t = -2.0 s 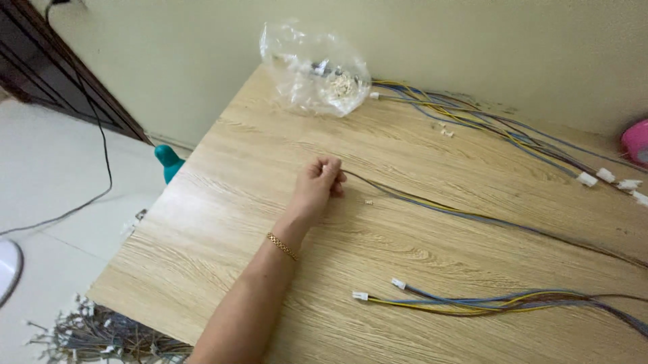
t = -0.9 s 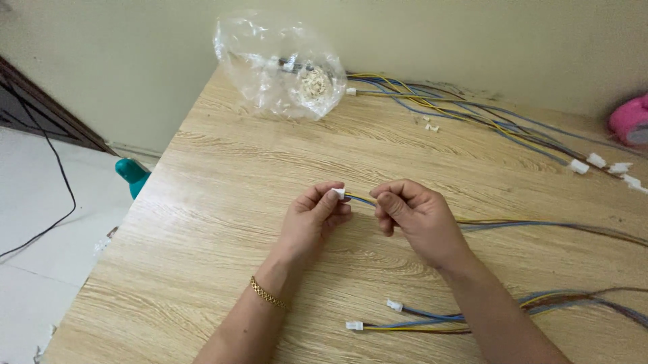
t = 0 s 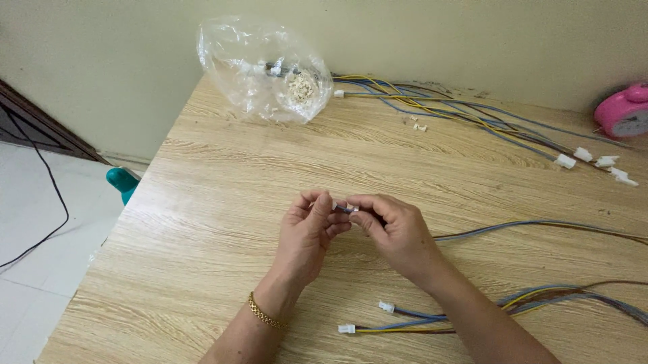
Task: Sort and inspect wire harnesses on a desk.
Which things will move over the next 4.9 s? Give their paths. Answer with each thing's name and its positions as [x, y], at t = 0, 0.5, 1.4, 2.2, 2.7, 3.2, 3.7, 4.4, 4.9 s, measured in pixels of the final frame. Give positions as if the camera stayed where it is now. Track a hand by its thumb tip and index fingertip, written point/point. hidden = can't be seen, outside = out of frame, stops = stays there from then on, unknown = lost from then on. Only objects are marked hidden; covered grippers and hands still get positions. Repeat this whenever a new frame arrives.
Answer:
blue, yellow and brown wire harness: [491, 227] [495, 228] [499, 211] [505, 212] [505, 216] [505, 215] [502, 223] stops
left hand: [322, 197]/[328, 197] [330, 201]/[335, 201] [329, 201]/[333, 203] [339, 206]/[344, 203] [337, 208]/[343, 203] [340, 212]/[344, 211] [330, 205]/[341, 204] [339, 211]/[343, 209] [337, 207]/[343, 207]

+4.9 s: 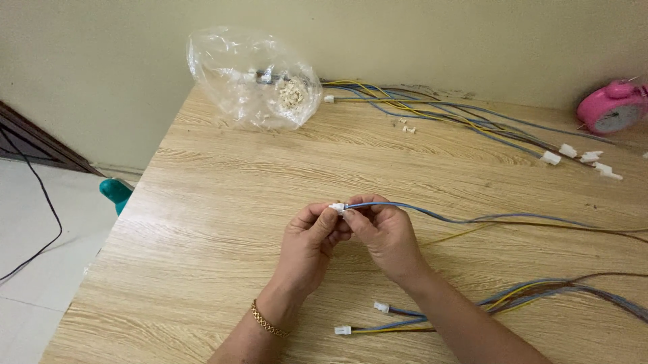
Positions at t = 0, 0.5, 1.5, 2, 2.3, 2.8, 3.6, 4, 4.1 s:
blue, yellow and brown wire harness: [486, 219] [484, 216] [499, 218] [497, 219] [510, 212] [519, 203] [491, 202] [485, 210] [472, 207]
blue, yellow and brown wire harness: [514, 290] [514, 290] [557, 298] [568, 303] [501, 300] stops
left hand: [328, 209]/[334, 209] [331, 211]/[336, 211] [310, 201]/[312, 194] [305, 200]/[302, 188] [312, 205]/[309, 195] [317, 210]/[319, 199] [321, 206]/[324, 200] [316, 204]/[318, 197] [314, 203]/[316, 195]
right hand: [351, 214]/[348, 206] [347, 213]/[342, 208] [400, 306]/[403, 293] [404, 278]/[408, 270] [402, 262]/[402, 257] [423, 138]/[425, 132] [401, 134]/[404, 137] [359, 216]/[350, 211] [347, 236]/[340, 230]

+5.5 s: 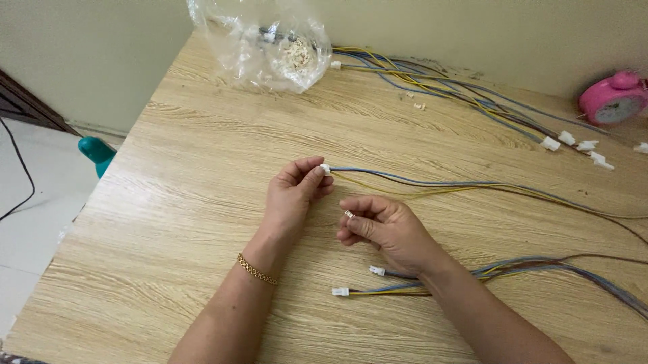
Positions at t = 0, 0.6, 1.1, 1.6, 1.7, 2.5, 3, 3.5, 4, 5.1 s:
blue, yellow and brown wire harness: [484, 185] [487, 184] [488, 183] [490, 184] [490, 184] [493, 183] [499, 179] [502, 180] [511, 184] [512, 190]
small cream plastic clip: [348, 214] [351, 207] [354, 214] [357, 213] [357, 214] [351, 203] [348, 185] hidden hidden hidden
left hand: [319, 170]/[322, 162] [322, 172]/[326, 164] [324, 172]/[327, 165] [324, 173]/[328, 165] [324, 173]/[328, 165] [327, 174]/[331, 166] [339, 181]/[342, 172] [346, 183]/[348, 175] [353, 189]/[356, 180] [349, 187]/[352, 178]
right hand: [354, 219]/[343, 208] [360, 207]/[352, 197] [357, 217]/[354, 211] [362, 218]/[355, 210] [363, 216]/[356, 210] [353, 205]/[347, 200] [357, 185]/[350, 182] [358, 183]/[354, 179] [370, 188]/[366, 181] [373, 189]/[365, 181]

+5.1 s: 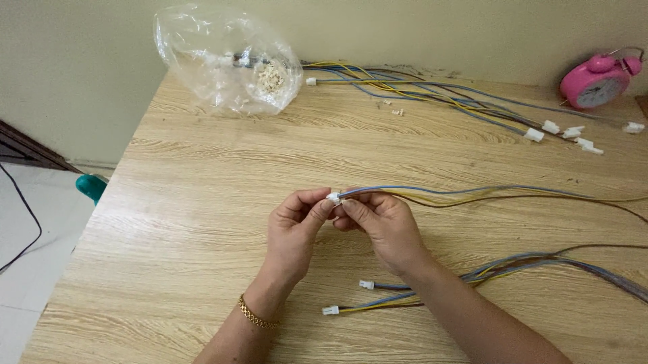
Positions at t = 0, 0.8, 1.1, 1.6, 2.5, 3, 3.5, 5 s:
blue, yellow and brown wire harness: [486, 191] [486, 192] [486, 192] [487, 192] [487, 191] [488, 190] [488, 189] [500, 193]

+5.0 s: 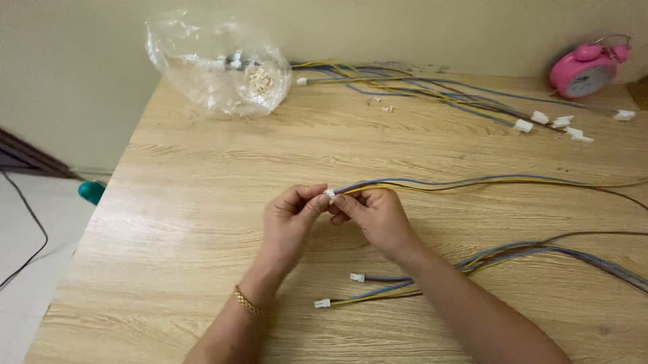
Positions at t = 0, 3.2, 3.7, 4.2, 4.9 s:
blue, yellow and brown wire harness: [481, 180] [427, 167] stops
blue, yellow and brown wire harness: [494, 253] [431, 195] [421, 171] [489, 224] [451, 218]
right hand: [340, 196]/[332, 197] [527, 211]/[526, 215] outside outside [378, 110]/[384, 104]

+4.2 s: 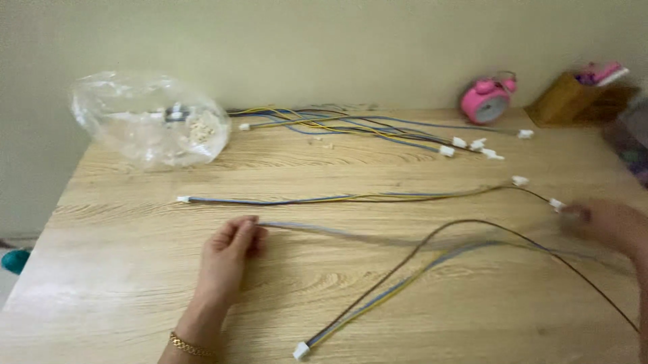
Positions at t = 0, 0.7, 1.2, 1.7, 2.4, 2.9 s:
blue, yellow and brown wire harness: [425, 244] [387, 241] [378, 248] [389, 251] [392, 254] [392, 245]
small cream plastic clip: hidden hidden hidden [271, 247] [279, 229] [285, 238]
left hand: [244, 222]/[253, 220] [257, 230]/[264, 223] [257, 230]/[264, 225] [251, 230]/[260, 225] [263, 233]/[267, 230] [259, 233]/[263, 227]
right hand: [561, 224]/[565, 208] [318, 149]/[323, 144] [307, 183]/[306, 187] [276, 252]/[270, 241] [280, 233]/[277, 219] [287, 244]/[284, 235]

